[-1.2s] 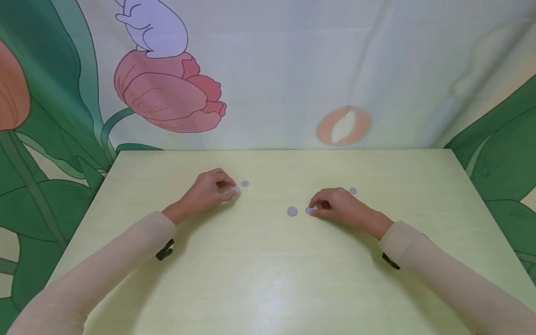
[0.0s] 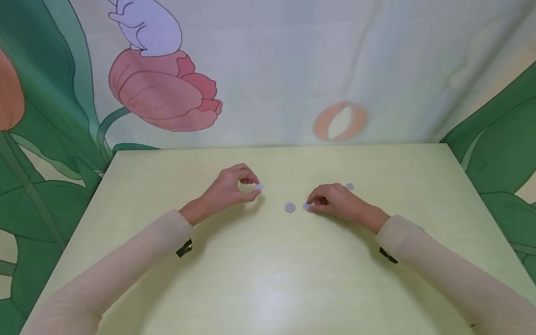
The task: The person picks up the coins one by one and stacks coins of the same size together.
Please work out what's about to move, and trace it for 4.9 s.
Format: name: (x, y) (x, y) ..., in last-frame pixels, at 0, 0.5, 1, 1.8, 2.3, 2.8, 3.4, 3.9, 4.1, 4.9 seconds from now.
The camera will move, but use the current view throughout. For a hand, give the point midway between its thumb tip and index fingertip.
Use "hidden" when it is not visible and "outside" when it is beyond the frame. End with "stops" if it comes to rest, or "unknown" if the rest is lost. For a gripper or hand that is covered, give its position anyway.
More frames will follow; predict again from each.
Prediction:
medium silver coin: (260, 188) (272, 190) (283, 193) (295, 196) (298, 197) (302, 201) (302, 203) (306, 205) stops
left hand: (254, 187) (266, 191) (274, 192) (285, 195) (288, 196) (291, 198) (293, 200) stops

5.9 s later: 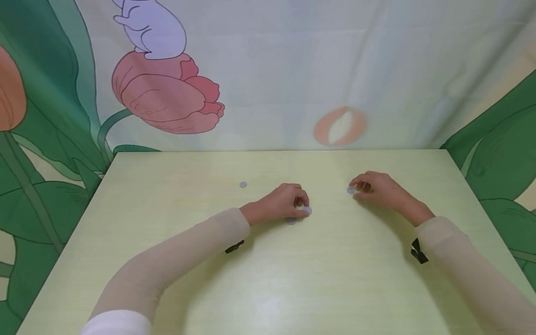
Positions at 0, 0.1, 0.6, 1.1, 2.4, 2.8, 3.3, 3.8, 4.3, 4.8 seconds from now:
small silver coin: (351, 190) (351, 190) (350, 191) (349, 190) (351, 193) (350, 190) (348, 193) (347, 187) (334, 203) (334, 203)
right hand: (338, 189) (337, 189) (336, 189) (335, 188) (336, 191) (337, 190) (334, 192) (333, 188) (330, 192) (324, 201)

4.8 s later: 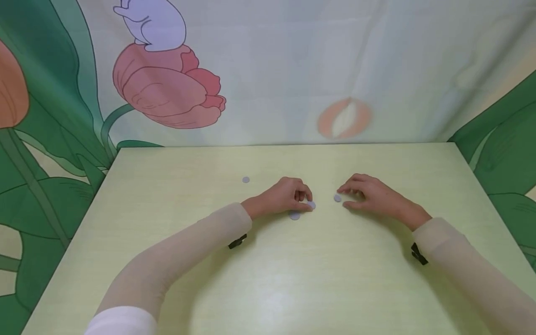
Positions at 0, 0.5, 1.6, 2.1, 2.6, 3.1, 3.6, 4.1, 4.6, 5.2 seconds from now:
small silver coin: (338, 197) (338, 199) (343, 202) (343, 201) (343, 200) (345, 202) (344, 193) (334, 198) (327, 207) (328, 215)
right hand: (328, 196) (325, 197) (329, 200) (331, 200) (330, 200) (332, 199) (330, 193) (322, 196) (317, 205) (317, 210)

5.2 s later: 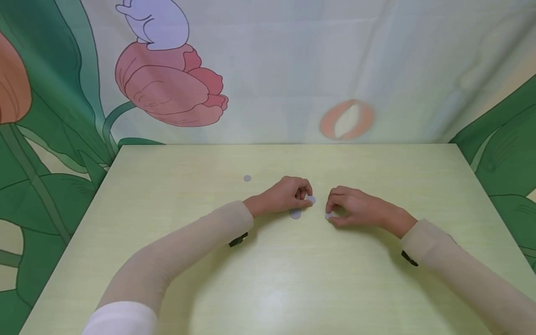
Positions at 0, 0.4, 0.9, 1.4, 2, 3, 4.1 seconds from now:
left hand: (300, 197) (300, 197) (296, 190) (264, 180) (244, 177) (245, 178) (248, 174)

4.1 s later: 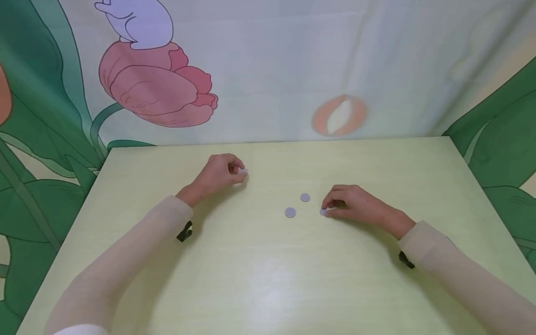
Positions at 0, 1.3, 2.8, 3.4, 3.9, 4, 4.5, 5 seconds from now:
small silver coin: (244, 171) (263, 178) (289, 186) (296, 191) (308, 198) (309, 200) (315, 204) (318, 206)
left hand: (242, 173) (259, 180) (280, 187) (286, 191) (296, 196) (298, 198) (302, 200) (307, 201)

